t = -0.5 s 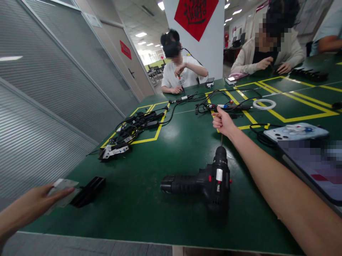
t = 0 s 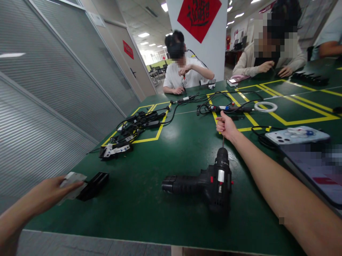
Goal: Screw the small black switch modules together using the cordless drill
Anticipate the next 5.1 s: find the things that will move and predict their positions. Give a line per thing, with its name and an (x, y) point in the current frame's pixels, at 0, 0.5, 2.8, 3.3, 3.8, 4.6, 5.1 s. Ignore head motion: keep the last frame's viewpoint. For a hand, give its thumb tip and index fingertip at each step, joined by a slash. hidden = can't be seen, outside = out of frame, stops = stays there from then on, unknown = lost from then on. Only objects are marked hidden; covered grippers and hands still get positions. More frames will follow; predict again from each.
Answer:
silver metal bracket plate: (72, 186) (82, 171) hidden hidden hidden (88, 185) (88, 185)
left hand: (84, 180)/(74, 187) (94, 172)/(92, 171) unknown
right hand: (222, 109)/(217, 119) (223, 109)/(218, 119) (219, 111)/(217, 120) (219, 111)/(217, 120) (199, 127)/(196, 127) (179, 146)/(170, 140) (217, 121)/(216, 118)

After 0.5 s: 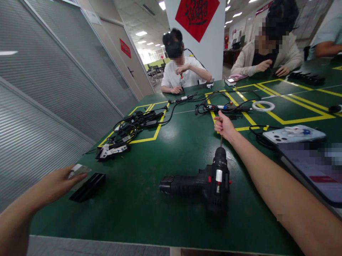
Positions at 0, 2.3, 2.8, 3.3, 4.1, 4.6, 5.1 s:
silver metal bracket plate: (76, 172) hidden hidden hidden (82, 187) stops
right hand: (221, 108)/(216, 119) (217, 110)/(215, 119) (217, 111)/(215, 119) (197, 126)/(194, 126) (177, 146)/(167, 140) (216, 120)/(214, 118) (216, 121)/(214, 118)

